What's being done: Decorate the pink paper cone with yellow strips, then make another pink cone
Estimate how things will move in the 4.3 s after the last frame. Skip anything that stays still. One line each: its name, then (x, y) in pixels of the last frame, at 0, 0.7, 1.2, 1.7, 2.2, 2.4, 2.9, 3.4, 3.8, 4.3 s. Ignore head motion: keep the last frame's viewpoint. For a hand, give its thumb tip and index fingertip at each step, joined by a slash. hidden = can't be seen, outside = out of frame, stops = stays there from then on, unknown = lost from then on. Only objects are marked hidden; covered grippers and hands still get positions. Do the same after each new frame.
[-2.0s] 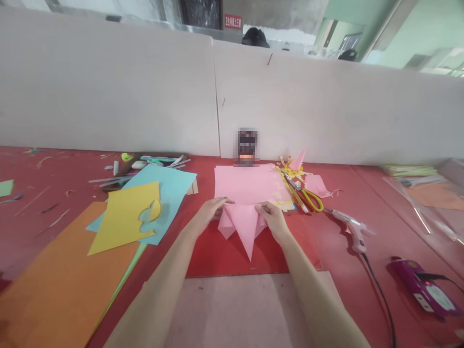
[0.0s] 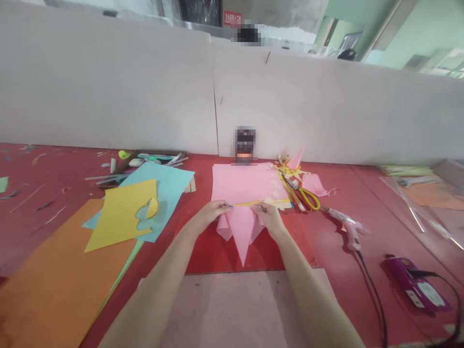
folded pink paper cone: (241, 229) (238, 239) (240, 237) (243, 227) (241, 228) (242, 232) (239, 242) stops
left hand: (234, 208)/(232, 212) (239, 216)/(236, 222) (237, 212)/(236, 217) (230, 200)/(231, 208) (235, 207)/(227, 214) (235, 210)/(232, 215) (237, 218)/(237, 222) (240, 221)/(238, 223) stops
right hand: (253, 206)/(251, 209) (244, 214)/(245, 216) (246, 212)/(248, 215) (252, 207)/(252, 211) (252, 207)/(251, 210) (250, 210)/(250, 213) (243, 218)/(243, 219) (243, 218)/(244, 220) (243, 223)/(243, 219) (244, 222)/(243, 218)

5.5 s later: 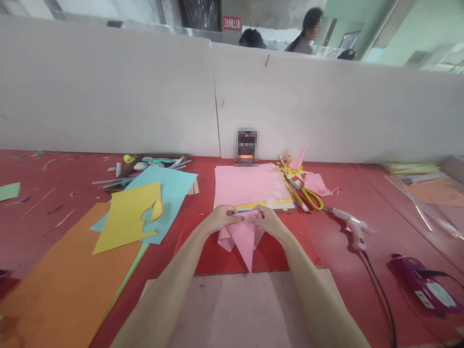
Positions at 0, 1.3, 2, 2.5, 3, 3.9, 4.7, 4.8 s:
right hand: (247, 220)/(253, 217) (248, 218)/(258, 221) (248, 214)/(253, 221) (251, 211)/(264, 219) (251, 209)/(263, 218) (247, 217)/(249, 225) (247, 217)/(247, 219) (248, 215)/(248, 216)

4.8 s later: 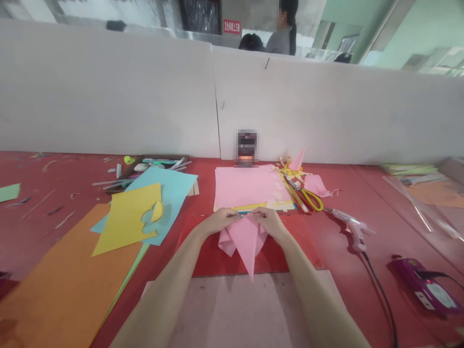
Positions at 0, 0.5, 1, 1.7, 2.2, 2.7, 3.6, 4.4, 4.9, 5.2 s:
folded pink paper cone: (245, 241) (246, 236) (245, 235) (245, 239) (245, 240) (245, 242) (245, 236) (245, 232) (245, 227) (246, 227)
left hand: (243, 218)/(236, 226) (239, 213)/(233, 221) (240, 215)/(235, 219) (244, 221)/(236, 222) (244, 222)/(235, 224) (241, 218)/(236, 223) (238, 210)/(231, 218) (237, 208)/(229, 217) (232, 207)/(238, 204) (231, 207)/(237, 204)
right hand: (249, 216)/(248, 218) (252, 212)/(252, 213) (252, 212)/(252, 214) (247, 220)/(251, 219) (248, 216)/(253, 221) (247, 217)/(253, 221) (251, 211)/(255, 216) (253, 210)/(256, 215) stops

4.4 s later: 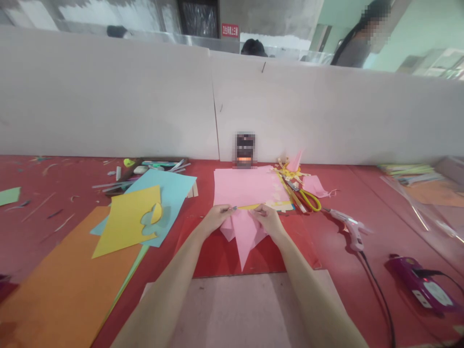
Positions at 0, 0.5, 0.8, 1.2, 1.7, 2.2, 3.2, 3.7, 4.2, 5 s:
folded pink paper cone: (244, 233) (244, 228) (244, 228) (244, 228) (244, 231) (243, 230) (245, 239) (244, 243) stops
left hand: (235, 209)/(228, 218) (231, 208)/(237, 205) (230, 208)/(236, 205) (230, 207)/(233, 208) (234, 208)/(232, 215) (234, 208)/(229, 214) (237, 209)/(236, 216) (241, 222)/(238, 225) (242, 223)/(237, 226) (243, 223)/(242, 224)
right hand: (251, 211)/(255, 216) (253, 209)/(256, 213) (253, 209)/(255, 214) (253, 210)/(255, 214) (251, 210)/(254, 215) (252, 210)/(254, 214) (249, 215)/(252, 218) (246, 220)/(250, 223) stops

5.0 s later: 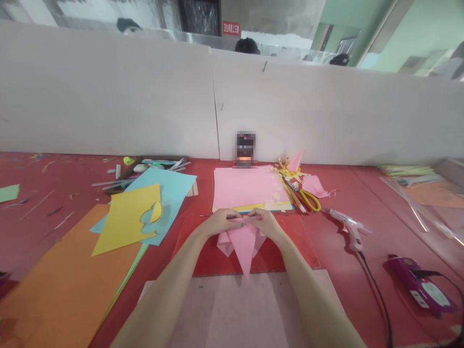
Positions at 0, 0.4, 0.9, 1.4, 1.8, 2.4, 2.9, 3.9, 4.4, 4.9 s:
folded pink paper cone: (244, 243) (244, 242) (243, 241) (243, 241) (243, 239) (243, 228) (240, 224) stops
left hand: (243, 222)/(242, 223) (242, 221)/(237, 226) (240, 220)/(242, 222) (240, 220)/(242, 223) (240, 219)/(241, 222) (234, 204)/(233, 210) (231, 201)/(231, 204) (237, 211)/(236, 211) (233, 205)/(231, 211) (230, 202)/(223, 213)
right hand: (246, 217)/(247, 220) (246, 217)/(248, 221) (245, 218)/(247, 220) (245, 218)/(247, 220) (247, 217)/(248, 219) (253, 210)/(254, 212) (255, 208)/(253, 211) (251, 214)/(253, 214) (252, 212)/(251, 212) (256, 208)/(253, 212)

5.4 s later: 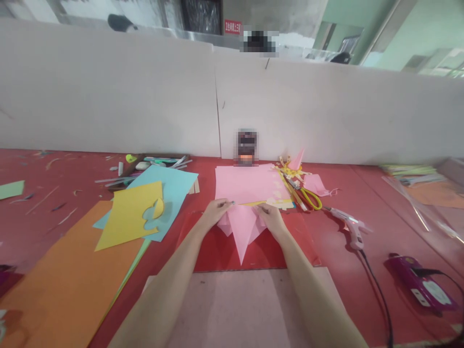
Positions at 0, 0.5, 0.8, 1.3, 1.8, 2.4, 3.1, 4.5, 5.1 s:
folded pink paper cone: (242, 226) (243, 227) (242, 227) (241, 232) stops
left hand: (233, 203)/(225, 212) (233, 203)/(225, 211) (233, 204)/(227, 212) (235, 208)/(235, 212) (238, 213)/(238, 215) stops
right hand: (255, 207)/(253, 211) (255, 207)/(252, 212) (255, 207)/(253, 213) (253, 209)/(251, 211) (246, 215)/(246, 217) stops

